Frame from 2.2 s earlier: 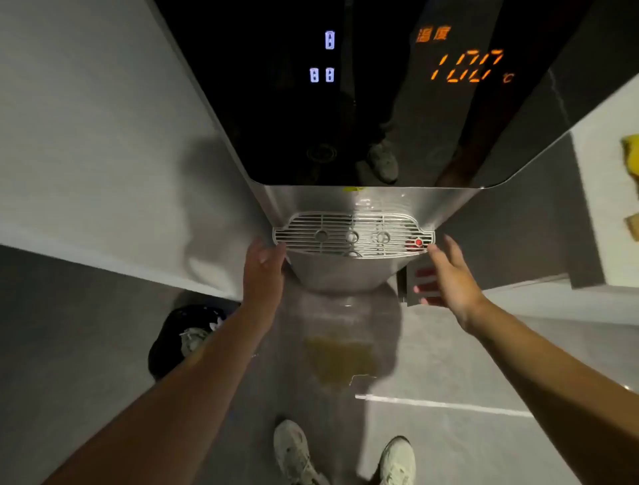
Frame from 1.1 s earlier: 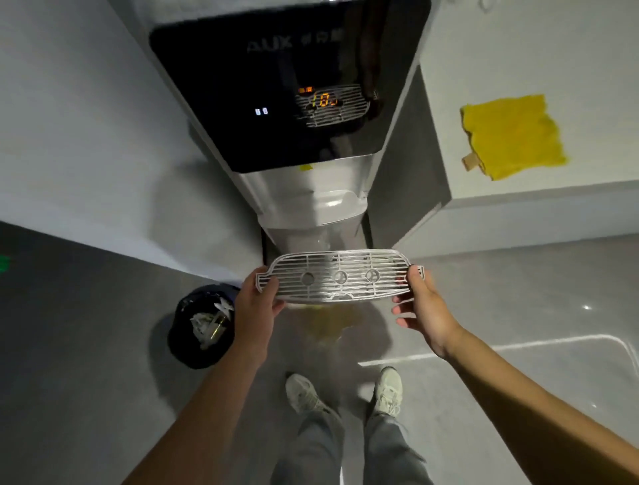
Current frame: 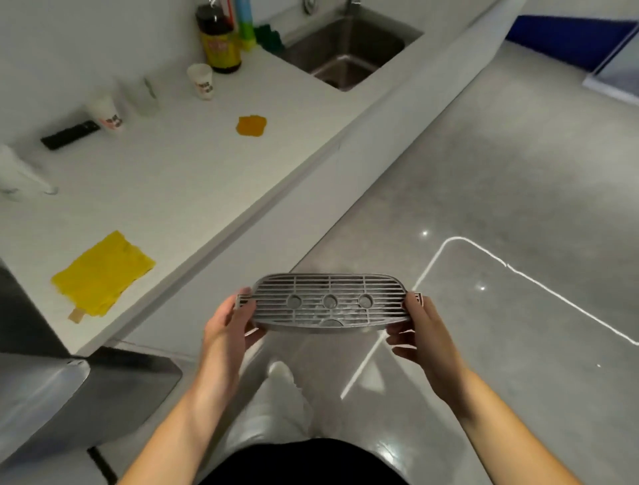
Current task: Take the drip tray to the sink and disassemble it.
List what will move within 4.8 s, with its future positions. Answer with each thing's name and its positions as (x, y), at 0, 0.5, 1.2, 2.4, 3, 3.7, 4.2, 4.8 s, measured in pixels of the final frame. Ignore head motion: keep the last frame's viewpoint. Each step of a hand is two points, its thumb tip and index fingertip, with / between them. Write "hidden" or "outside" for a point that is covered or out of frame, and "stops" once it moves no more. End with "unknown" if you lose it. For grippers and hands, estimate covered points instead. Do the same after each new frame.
gray drip tray base: (330, 305) (414, 183) (456, 85) outside (371, 3) (353, 20) (353, 23) (344, 31)
slotted drip tray grid with red float: (330, 301) (422, 164) (467, 59) outside outside outside outside outside
left hand: (250, 305)/(259, 293) (354, 166)/(358, 161) (408, 75)/(407, 72) (385, 7)/(373, 10) (360, 11)/(349, 24) (343, 20)/(335, 31) (340, 26)/(332, 39) (335, 34)/(329, 33)
right hand: (409, 295)/(394, 306) (485, 187)/(466, 198) (506, 84)/(493, 96) outside outside (360, 2)/(359, 9) (363, 0)/(363, 4) (377, 11)/(381, 14)

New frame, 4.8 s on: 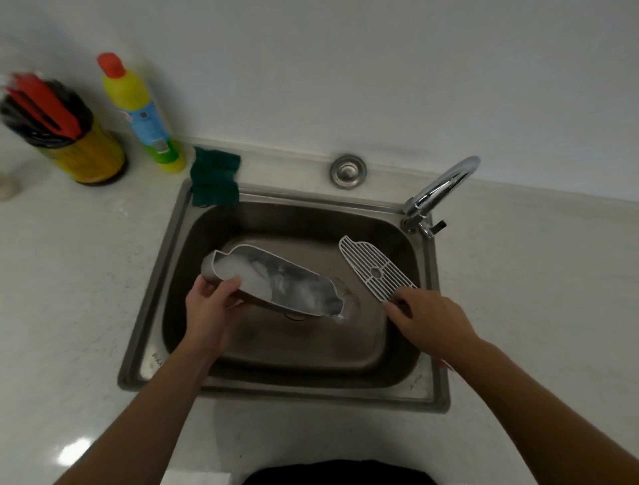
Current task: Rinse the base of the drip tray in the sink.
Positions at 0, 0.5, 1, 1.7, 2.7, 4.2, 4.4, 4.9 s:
gray drip tray base: (277, 283) (307, 282) (373, 291) (329, 269) (381, 264) (373, 261) (373, 267) (352, 263)
slotted drip tray grid with red float: (393, 291) (516, 365) (563, 374) (516, 305) stops
left hand: (238, 279)/(231, 269) (290, 282)/(268, 262) (374, 323)/(358, 264) (277, 272)/(275, 268) (321, 266)/(327, 262) (299, 265)/(306, 265) (297, 261)/(301, 250) (284, 251)/(283, 227)
right hand: (383, 305)/(390, 311) (436, 328)/(445, 333) (461, 338)/(475, 345) (437, 220)/(442, 226) (448, 263)/(446, 260) (441, 255)/(445, 235) (447, 265)/(445, 242) (423, 259)/(414, 259)

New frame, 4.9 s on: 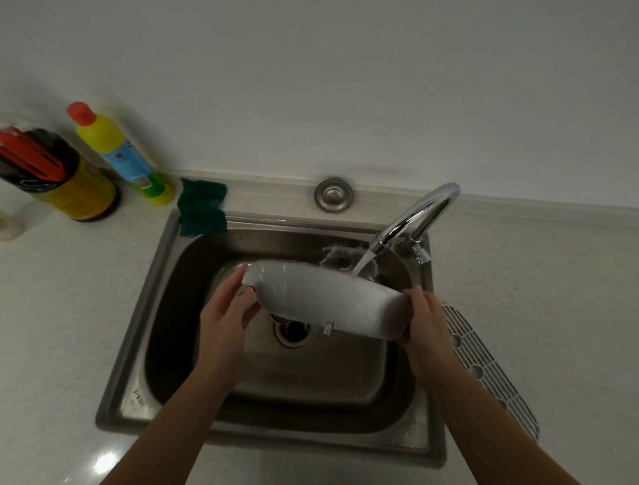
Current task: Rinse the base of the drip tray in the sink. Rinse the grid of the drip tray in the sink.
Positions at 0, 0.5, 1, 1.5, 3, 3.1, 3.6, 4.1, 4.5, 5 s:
gray drip tray base: (327, 299) (326, 297) (333, 291) (293, 267) (261, 331) (239, 326) (106, 295) (117, 283) (102, 290) (102, 290)
slotted drip tray grid with red float: (480, 370) (480, 370) (480, 370) (480, 370) (461, 443) (412, 440) (260, 380) (200, 356) (187, 358) (313, 282)
left hand: (250, 289)/(248, 264) (258, 294)/(265, 299) (274, 278)/(272, 263) (286, 286)/(264, 224) (178, 355)/(183, 344) (147, 365)/(161, 357) (40, 362)/(41, 346) (39, 341)/(36, 333) (182, 310)/(192, 308) (261, 272)/(267, 268)
right hand: (411, 291)/(403, 290) (376, 291)/(391, 253) (382, 334)/(403, 281) (397, 293)/(397, 272) (408, 315)/(432, 280) (404, 300)/(432, 286) (369, 329)/(354, 342) (326, 308)/(320, 312) (354, 302)/(346, 307) (432, 262)/(445, 247)

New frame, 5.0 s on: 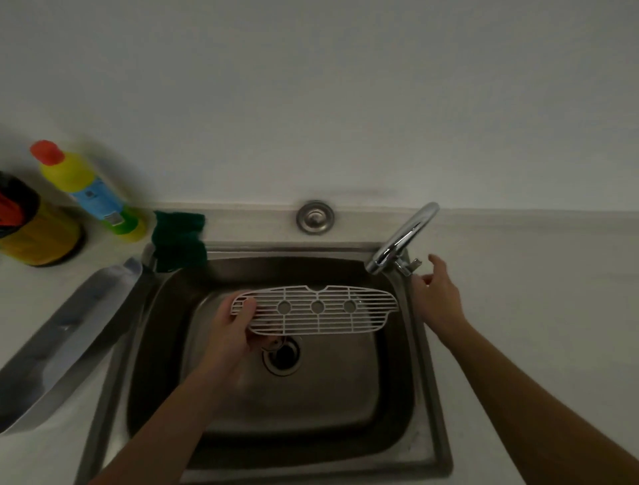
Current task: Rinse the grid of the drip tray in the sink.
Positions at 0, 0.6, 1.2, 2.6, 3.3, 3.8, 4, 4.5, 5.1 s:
slotted drip tray grid with red float: (318, 309) (323, 301) (337, 314) (304, 333) (400, 320) (368, 336) (354, 324) (361, 314) (283, 303)
left hand: (251, 302)/(257, 297) (253, 296)/(263, 289) (260, 302)/(270, 298) (221, 338)/(235, 334) (318, 313)/(327, 304) (283, 336)/(293, 325) (275, 330)/(287, 326) (294, 318)/(298, 314) (200, 324)/(204, 312)
right hand: (416, 275)/(425, 259) (404, 279)/(399, 273) (417, 304)/(408, 308) (381, 307)/(376, 311) (485, 315)/(478, 318) (450, 319)/(437, 327) (433, 309)/(425, 309) (446, 317)/(438, 303) (361, 296)/(353, 283)

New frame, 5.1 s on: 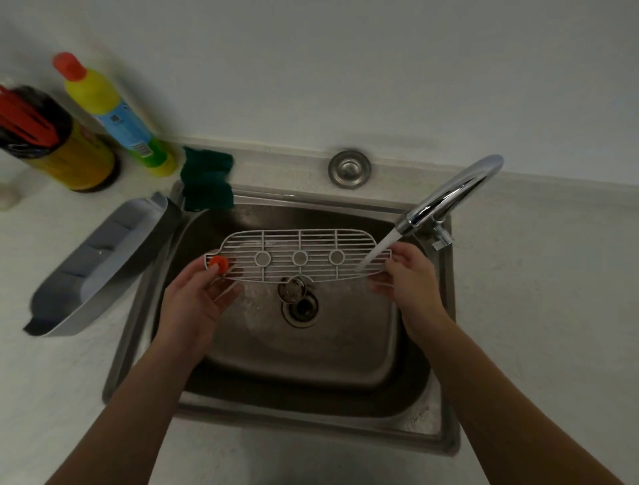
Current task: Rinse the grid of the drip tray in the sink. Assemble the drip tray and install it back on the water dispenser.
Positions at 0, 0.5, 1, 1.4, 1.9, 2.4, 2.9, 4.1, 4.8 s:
slotted drip tray grid with red float: (300, 256) (331, 291) (307, 280) (298, 298) (311, 321) (338, 309) (166, 266) (100, 258) (105, 261)
left hand: (216, 265)/(222, 254) (252, 273)/(269, 284) (240, 267)/(240, 245) (232, 274)/(233, 248) (295, 267)/(308, 248) (284, 332)/(271, 303) (106, 315)/(115, 308) (56, 331)/(21, 294) (36, 317)/(32, 308)
right hand: (388, 260)/(380, 245) (407, 293)/(401, 287) (422, 283)/(412, 258) (453, 246)/(448, 229) (321, 315)/(326, 298) (376, 294)/(370, 284) (221, 218)/(233, 208) (157, 203)/(160, 194) (143, 211)/(156, 203)

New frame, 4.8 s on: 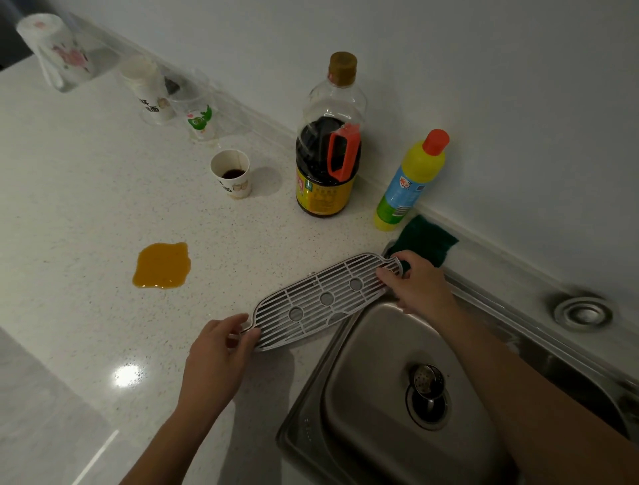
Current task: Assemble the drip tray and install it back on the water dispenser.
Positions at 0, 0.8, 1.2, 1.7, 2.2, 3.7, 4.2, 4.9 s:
gray drip tray base: (324, 304) (296, 346) (151, 481) outside outside outside outside outside
slotted drip tray grid with red float: (326, 299) (296, 343) (148, 477) outside outside outside outside outside
left hand: (254, 329)/(244, 312) (199, 362)/(209, 339) outside outside outside outside outside outside
right hand: (378, 267)/(386, 261) (379, 341)/(390, 330) (266, 455)/(275, 434) outside outside outside outside outside

